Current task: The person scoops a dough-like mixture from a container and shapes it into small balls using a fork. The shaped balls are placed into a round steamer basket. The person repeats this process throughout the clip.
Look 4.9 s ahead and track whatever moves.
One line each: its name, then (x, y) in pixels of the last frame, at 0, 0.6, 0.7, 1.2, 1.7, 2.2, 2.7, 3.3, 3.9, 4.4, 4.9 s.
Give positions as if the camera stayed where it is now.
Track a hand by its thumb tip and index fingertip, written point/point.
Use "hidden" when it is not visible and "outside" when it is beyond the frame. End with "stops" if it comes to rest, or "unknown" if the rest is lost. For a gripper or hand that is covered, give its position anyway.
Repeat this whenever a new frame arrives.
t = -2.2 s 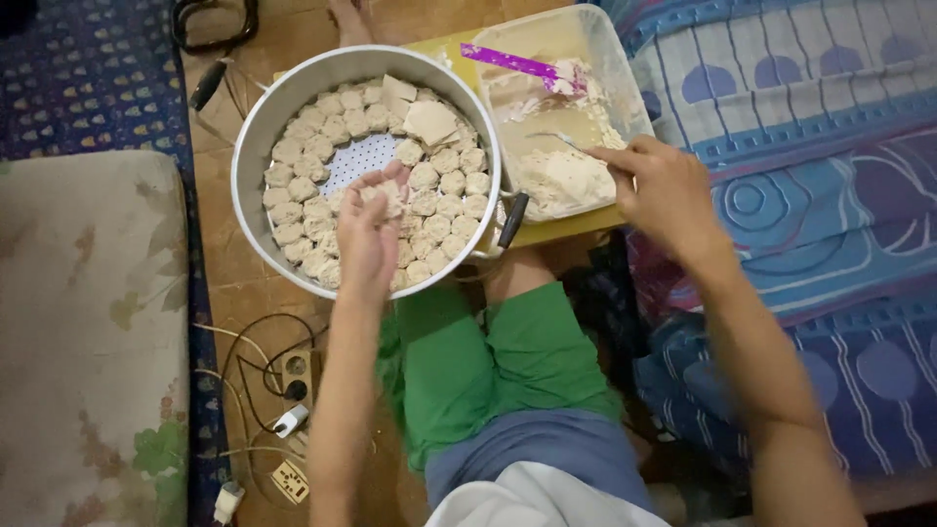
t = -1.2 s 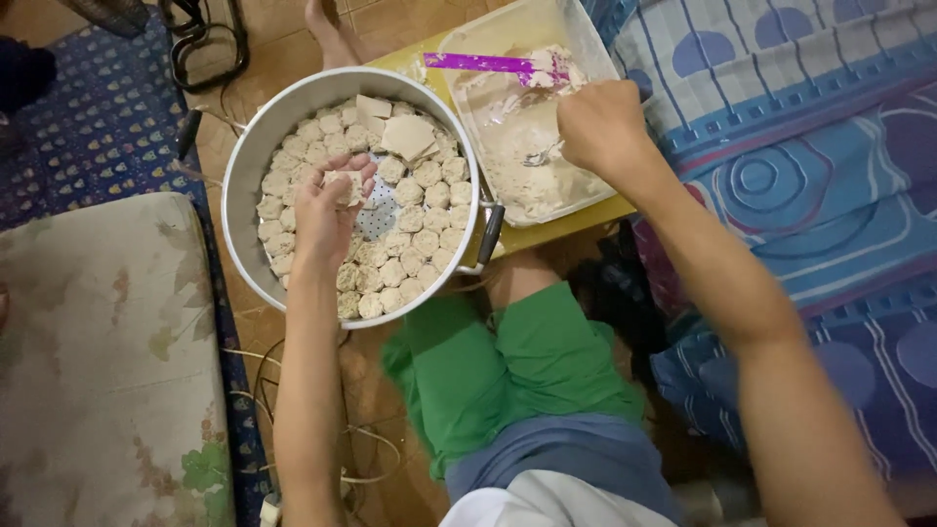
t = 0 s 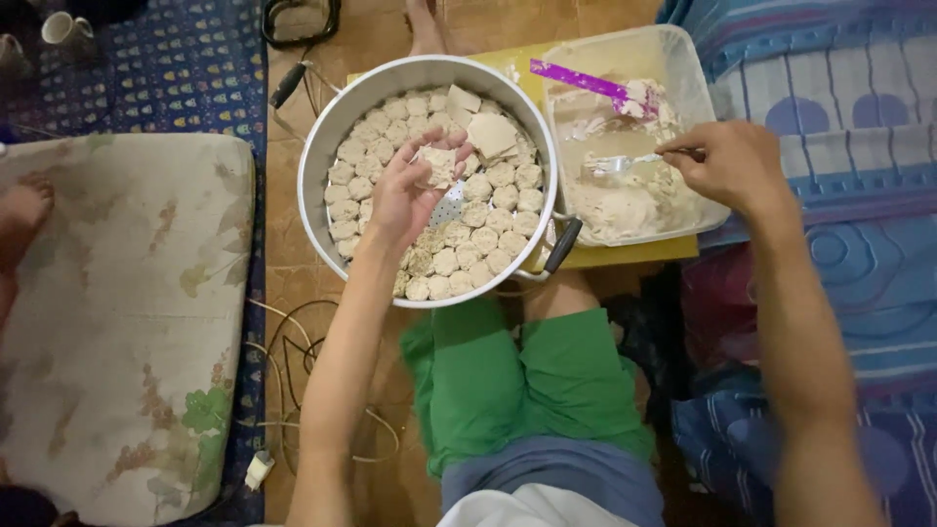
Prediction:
metal fork: (644, 158) (678, 134) (677, 136) (659, 145) (661, 151) (653, 154) (599, 144) (571, 158) (568, 155) (571, 150) (563, 158)
small beige dough dumpling: (435, 165) (507, 113) (509, 117) (507, 122) (503, 118) (501, 118) (522, 134) stops
left hand: (435, 165)/(441, 135) (509, 112)/(518, 72) (510, 116)/(516, 78) (532, 141)/(518, 85) (511, 132)/(510, 82) (508, 126)/(508, 79) (497, 108)/(527, 97) (512, 122)/(525, 87) stops
right hand: (668, 153)/(661, 152) (700, 140)/(684, 129) (695, 143)/(682, 131) (678, 155)/(667, 141) (676, 158)/(669, 144) (669, 158)/(661, 143) (630, 164)/(608, 147) (617, 188)/(580, 166) (612, 184)/(581, 165) (622, 176)/(586, 159) (617, 185)/(577, 169)

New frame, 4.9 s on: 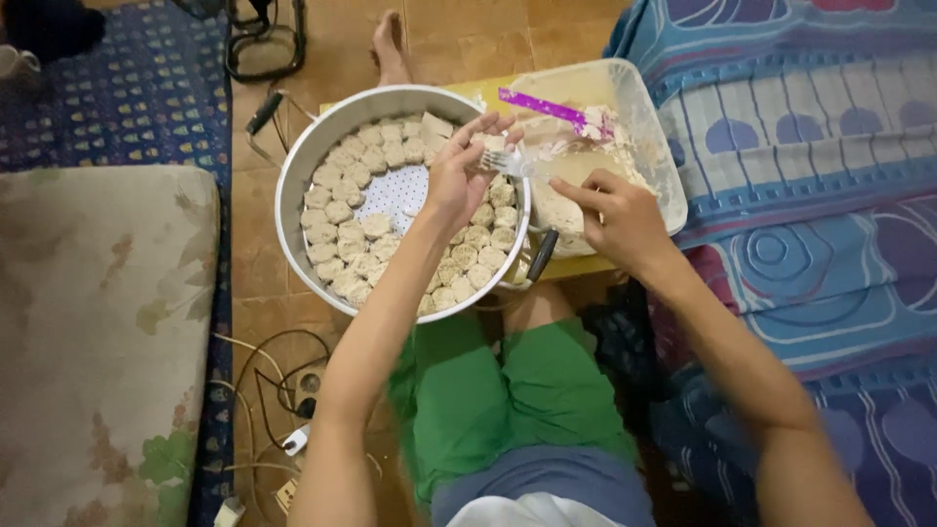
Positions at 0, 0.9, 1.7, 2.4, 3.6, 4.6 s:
metal fork: (537, 174) (539, 173) (538, 172) (538, 175) (537, 175) (632, 191)
right hand: (587, 197)/(551, 184) (586, 198)/(548, 181) (583, 192)/(550, 181) (583, 193)/(548, 183) (579, 196)/(546, 186) (640, 192)/(643, 191)

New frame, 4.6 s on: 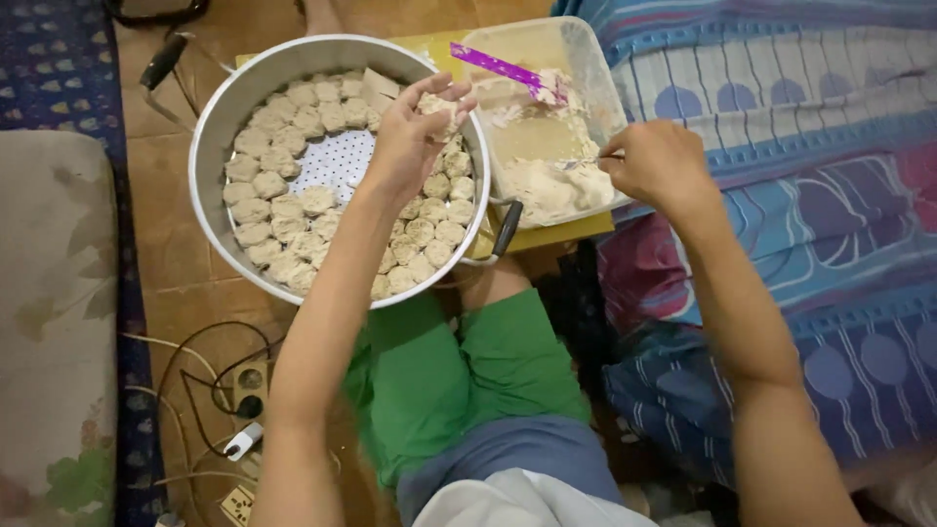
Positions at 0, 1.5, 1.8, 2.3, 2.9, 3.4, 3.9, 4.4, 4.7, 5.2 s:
metal fork: (593, 160) (570, 165) (580, 150) (505, 138) (518, 141) (505, 148) (507, 147) (515, 129) (513, 130) (522, 128)
left hand: (454, 121)/(452, 80) (438, 104)/(458, 84) (433, 99)/(452, 76) (418, 82)/(460, 82) (437, 104)/(447, 68) (434, 108)/(445, 79) (439, 102)/(458, 76) (447, 116)/(438, 64) (449, 118)/(439, 62) (445, 118)/(447, 69)
right hand: (601, 161)/(603, 160) (581, 170)/(579, 163) (592, 155)/(588, 143) (541, 155)/(518, 145) (560, 158)/(530, 143) (549, 168)/(515, 156) (551, 165)/(517, 155) (552, 154)/(526, 137) (556, 155)/(526, 138) (566, 157)/(535, 136)

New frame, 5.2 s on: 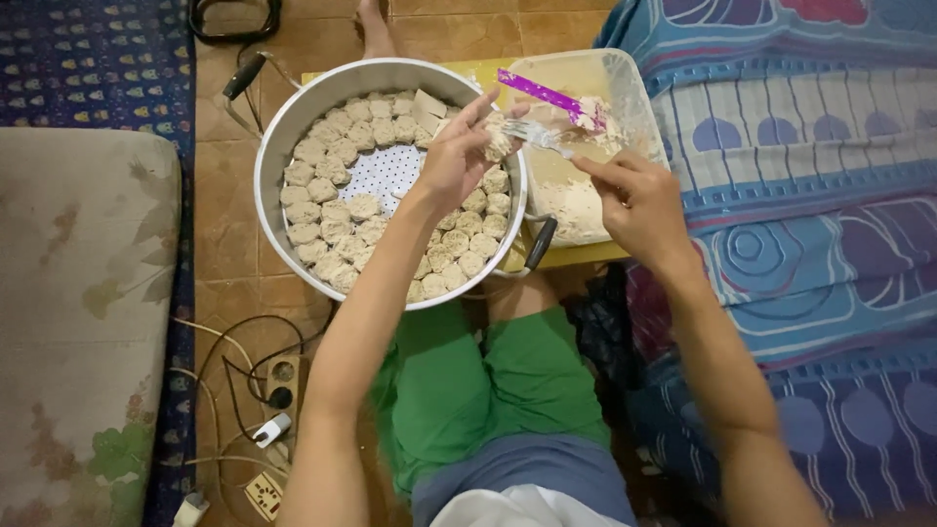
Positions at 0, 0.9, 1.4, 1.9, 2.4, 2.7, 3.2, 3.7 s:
metal fork: (564, 151) (554, 164) (557, 162) (550, 169) (548, 167) (540, 169) (544, 173) (553, 154)
left hand: (491, 138)/(496, 93) (488, 128)/(500, 91) (484, 126)/(496, 111) (483, 125)/(494, 106) (476, 113)/(500, 117) (483, 119)/(502, 117) (474, 115)/(499, 117) (462, 98)/(487, 108)
right hand: (605, 180)/(576, 159) (590, 191)/(563, 170) (598, 186)/(568, 172) (588, 197)/(561, 182) (587, 193)/(559, 180) (579, 196)/(552, 181) (584, 198)/(554, 185) (608, 186)/(563, 163)

